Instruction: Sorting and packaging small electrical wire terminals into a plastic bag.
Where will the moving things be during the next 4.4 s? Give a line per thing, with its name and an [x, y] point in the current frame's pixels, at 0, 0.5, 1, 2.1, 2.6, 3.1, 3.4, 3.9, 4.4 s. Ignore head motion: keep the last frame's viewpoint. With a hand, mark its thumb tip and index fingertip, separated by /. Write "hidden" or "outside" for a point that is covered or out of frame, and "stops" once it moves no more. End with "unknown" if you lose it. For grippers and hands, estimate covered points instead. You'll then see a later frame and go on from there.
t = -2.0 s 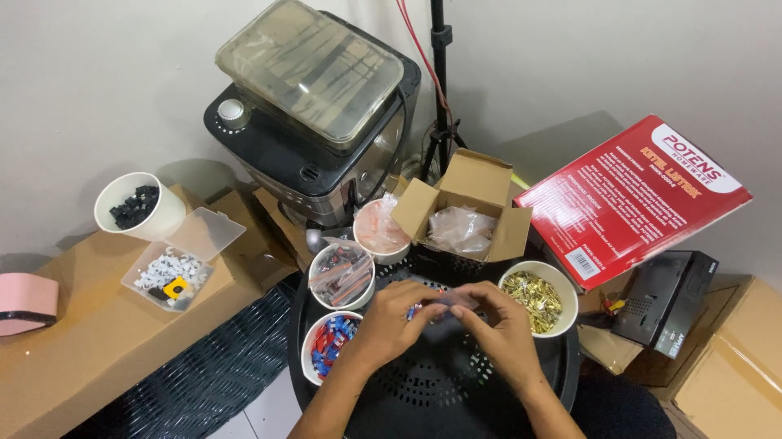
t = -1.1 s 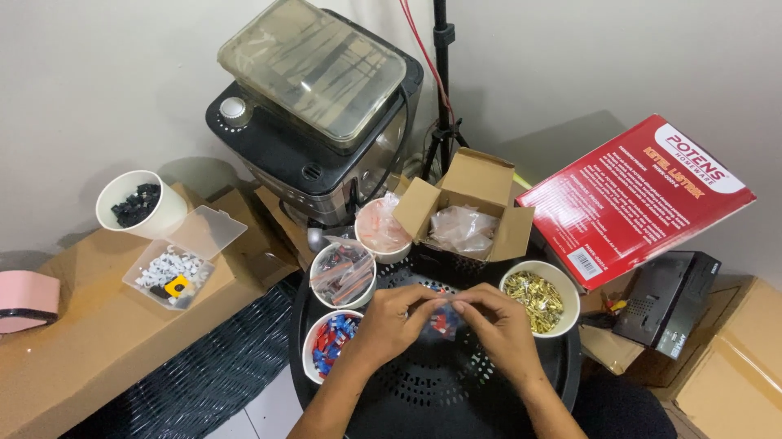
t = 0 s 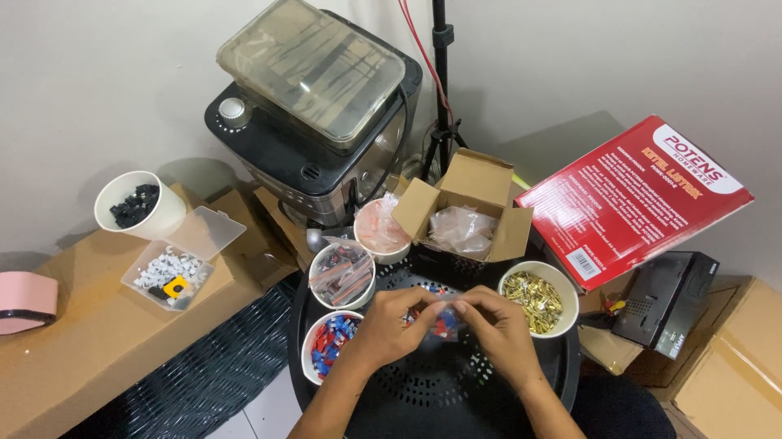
small clear zip bag of red and blue terminals: [444, 320] [442, 325] [443, 325] [450, 352] [455, 368] stops
small clear zip bag: hidden hidden hidden hidden hidden hidden [387, 211] [384, 213] [442, 280]
left hand: [442, 306]/[445, 306] [446, 311]/[439, 321] [443, 309]/[441, 318] [437, 293]/[429, 301] [434, 294]/[432, 294] [449, 286]/[454, 273] [395, 265]/[413, 242] [381, 241]/[381, 217] [425, 273]/[428, 249]
right hand: [457, 304]/[446, 305] [452, 308]/[441, 307] [448, 309]/[441, 308] [440, 323]/[443, 329] [440, 343]/[439, 336] [432, 337]/[433, 328] [430, 336]/[433, 327] [430, 336]/[431, 327] [447, 298]/[443, 276]

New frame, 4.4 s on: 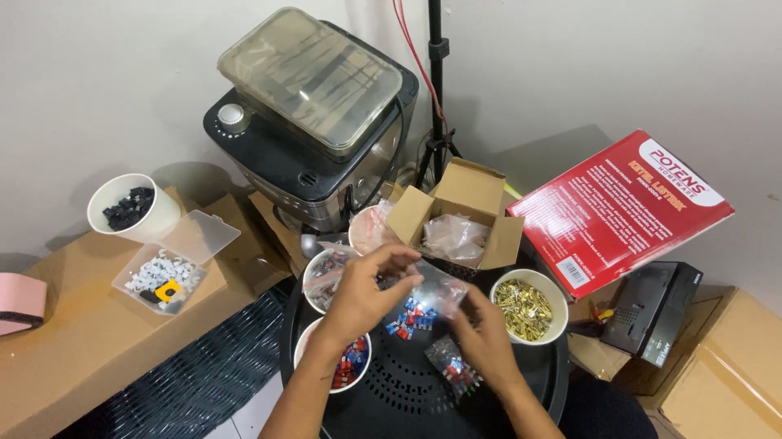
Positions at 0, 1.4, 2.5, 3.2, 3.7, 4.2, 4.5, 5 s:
small clear zip bag: [436, 288] [435, 300] [448, 319] [447, 309] [446, 311] [425, 286] stops
left hand: [420, 280]/[422, 257] [444, 301]/[441, 277] [446, 303]/[453, 302] [440, 302]/[452, 284] [444, 306]/[457, 297] [435, 285]/[428, 266] stops
right hand: [440, 305]/[437, 283] [451, 300]/[448, 292] [425, 327]/[427, 333] [437, 312]/[435, 305] [430, 319]/[431, 329] [439, 313]/[437, 299] [426, 335]/[427, 311] [433, 313]/[435, 306]

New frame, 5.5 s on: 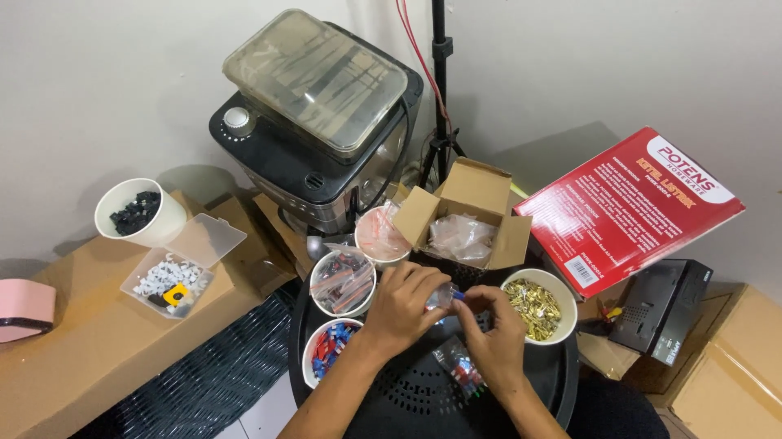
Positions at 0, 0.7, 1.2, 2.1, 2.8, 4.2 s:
small clear zip bag: [439, 298] [439, 301] [441, 299] [429, 284] [430, 286] [440, 300]
blue wire terminal: [458, 295] [435, 310] hidden hidden hidden hidden
left hand: [455, 305]/[447, 277] [449, 310]/[448, 277] [450, 303]/[447, 276] [445, 284]/[431, 266] [444, 285]/[431, 269] [459, 303]/[445, 280]
right hand: [457, 303]/[465, 296] [448, 307]/[448, 296] [449, 309]/[450, 288] [428, 327]/[426, 329] [423, 339]/[416, 329] [465, 304]/[475, 293]

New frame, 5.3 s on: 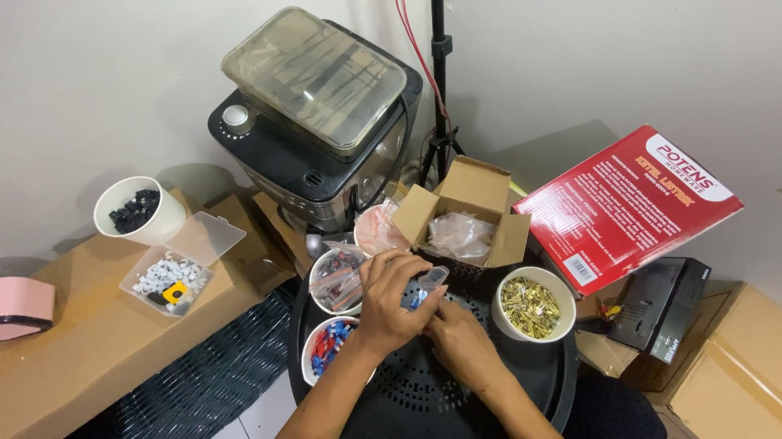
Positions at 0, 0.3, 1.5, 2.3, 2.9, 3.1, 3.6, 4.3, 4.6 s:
small clear zip bag: [424, 287] [425, 287] [436, 294] [429, 286] [429, 285] [427, 282] [435, 290] [440, 295] [432, 287]
left hand: [444, 287]/[430, 268] [444, 286]/[431, 268] [459, 298]/[442, 276] [447, 285]/[431, 265] [447, 284]/[432, 266] [447, 283]/[429, 264] [452, 290]/[436, 272] [456, 296]/[442, 275] [450, 285]/[433, 269]
right hand: [434, 328]/[426, 322] [423, 328]/[427, 328] [471, 294]/[469, 291] [435, 324]/[433, 304] [419, 338]/[409, 338] [427, 323]/[420, 322] [466, 298]/[464, 287] [465, 295]/[468, 287] [444, 318]/[445, 312]

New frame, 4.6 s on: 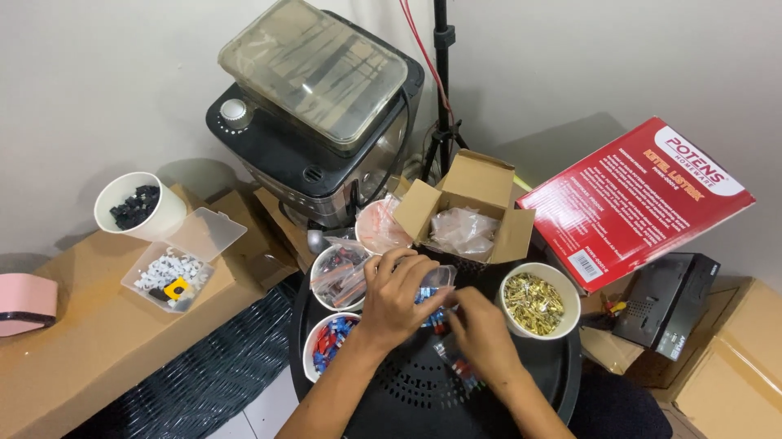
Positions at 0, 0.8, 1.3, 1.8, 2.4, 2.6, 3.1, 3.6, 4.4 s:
left hand: [452, 283]/[435, 267] [449, 283]/[434, 265] [457, 293]/[444, 273] [458, 296]/[444, 274] [459, 296]/[443, 274] [459, 296]/[445, 275] [461, 299]/[447, 276] [453, 286]/[437, 270] [459, 293]/[442, 272]
right hand: [446, 316]/[448, 310] [438, 317]/[440, 311] [468, 293]/[470, 281] [462, 294]/[466, 284] [466, 297]/[471, 284] [470, 294]/[471, 278] [458, 298]/[462, 289] [433, 330]/[431, 319] [467, 297]/[472, 296]

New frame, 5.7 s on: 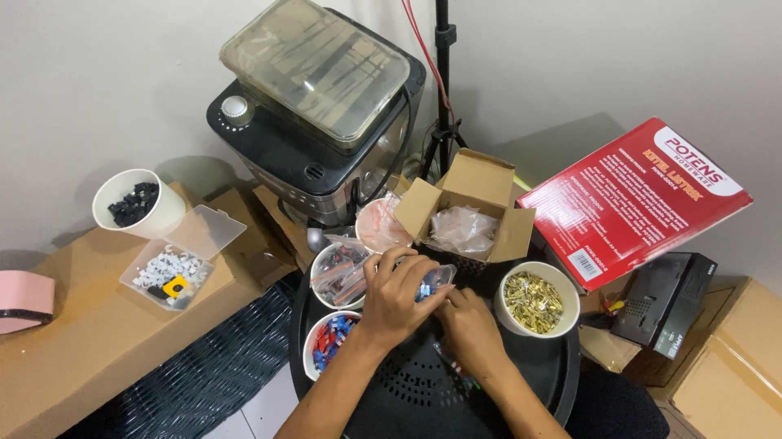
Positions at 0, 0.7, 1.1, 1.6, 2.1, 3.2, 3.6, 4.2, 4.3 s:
small clear zip bag: [435, 282] [442, 290] [442, 295] [438, 286] [434, 284] [443, 297] [440, 290] stops
red wire terminal: hidden [468, 288] [460, 287] [442, 284] [440, 281] hidden hidden hidden hidden
left hand: [451, 281]/[435, 268] [456, 289]/[445, 274] [457, 297]/[447, 276] [455, 288]/[439, 272] [451, 282]/[436, 271] [458, 295]/[449, 280] [453, 288]/[443, 275] stops
right hand: [453, 317]/[438, 307] [471, 294]/[470, 283] [462, 295]/[465, 286] [469, 297]/[469, 286] [440, 317]/[437, 320] [462, 293]/[464, 289] [468, 293]/[469, 286] [445, 312]/[450, 301] [452, 320]/[451, 308]

